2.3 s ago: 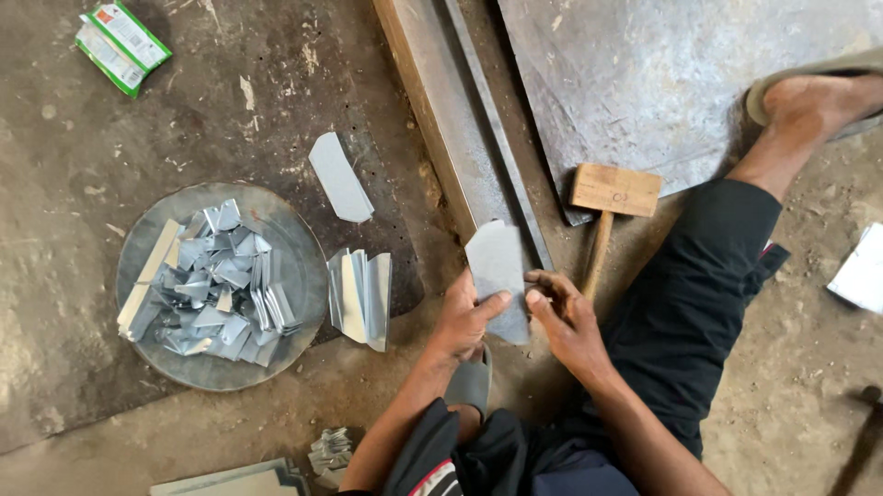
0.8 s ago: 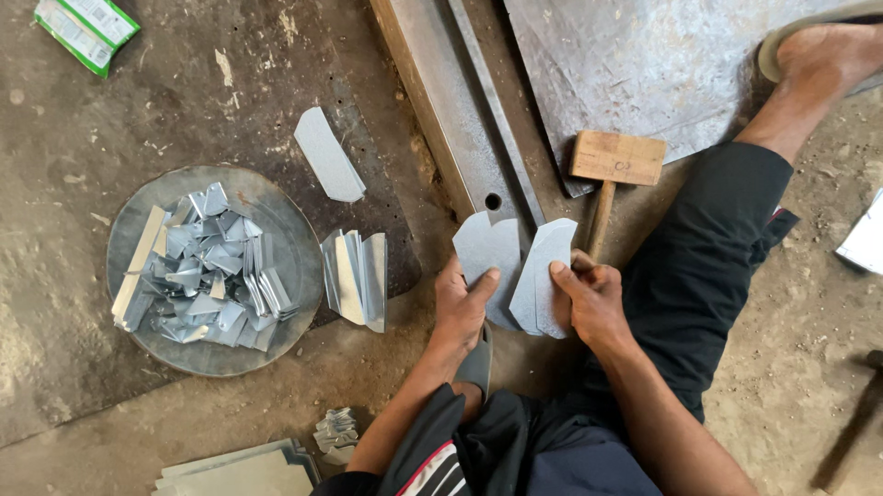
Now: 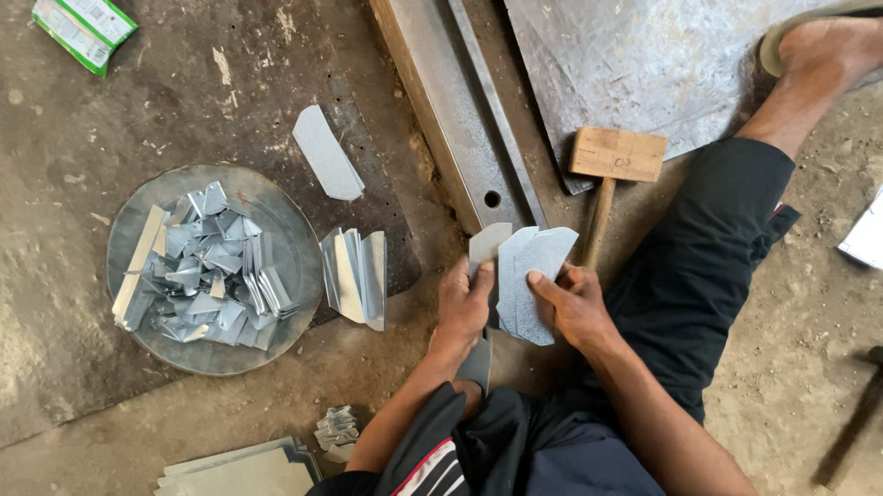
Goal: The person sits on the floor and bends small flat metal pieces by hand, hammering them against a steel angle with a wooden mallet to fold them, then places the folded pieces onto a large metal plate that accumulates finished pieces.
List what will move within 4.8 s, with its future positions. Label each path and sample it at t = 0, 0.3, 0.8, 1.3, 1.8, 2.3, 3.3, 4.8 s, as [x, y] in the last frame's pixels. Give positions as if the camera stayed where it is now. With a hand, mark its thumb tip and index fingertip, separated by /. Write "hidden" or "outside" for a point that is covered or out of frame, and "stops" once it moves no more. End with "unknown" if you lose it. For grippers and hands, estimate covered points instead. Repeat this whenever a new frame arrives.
stack of small flat metal pieces: [523, 280] [525, 279] [489, 302] [436, 275] [425, 264] [465, 270] [460, 201] [464, 185]
wooden mallet: [613, 175] [613, 175] [613, 175] [613, 175] [613, 175] [613, 175] [616, 175] [563, 169]
left hand: [488, 264]/[493, 262] [505, 267]/[508, 274] [481, 276]/[486, 243] [411, 247]/[406, 224] [397, 217]/[428, 221] [459, 251]/[436, 220] [442, 179]/[449, 189] [442, 166]/[461, 180]
right hand: [534, 274]/[527, 267] [523, 276]/[523, 276] [487, 308]/[484, 296] [460, 313]/[467, 291] [464, 317]/[461, 277] [489, 307]/[485, 301] [583, 251]/[607, 249] [545, 268]/[552, 290]

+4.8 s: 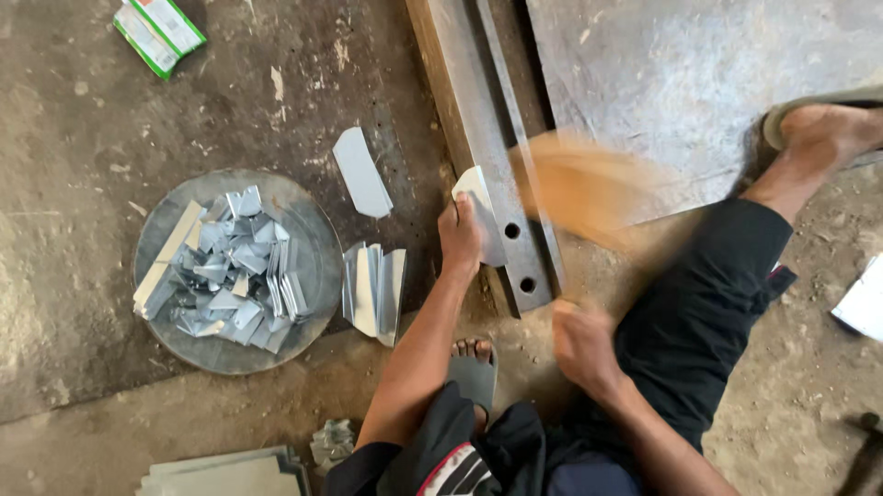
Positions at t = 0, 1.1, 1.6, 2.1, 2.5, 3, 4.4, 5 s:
stack of small flat metal pieces: [480, 216] [480, 217] [481, 217] [481, 214] [481, 215] [479, 197] [485, 211] [487, 211]
wooden mallet: [586, 209] [569, 251] [728, 202] [654, 161] [558, 235] [577, 230] [574, 213] [650, 169]
left hand: [462, 196]/[478, 211] [461, 198]/[471, 204] [465, 196]/[475, 211] [465, 193]/[473, 211] [464, 194]/[450, 187] [461, 176]/[453, 157] [471, 191]/[462, 167] [471, 194]/[463, 169]
right hand: [554, 302]/[559, 325] [579, 349]/[577, 381] [614, 313]/[596, 327] [571, 266]/[565, 288] [562, 315]/[570, 345] [580, 319]/[574, 338] [583, 307]/[576, 322] [610, 266]/[592, 286]

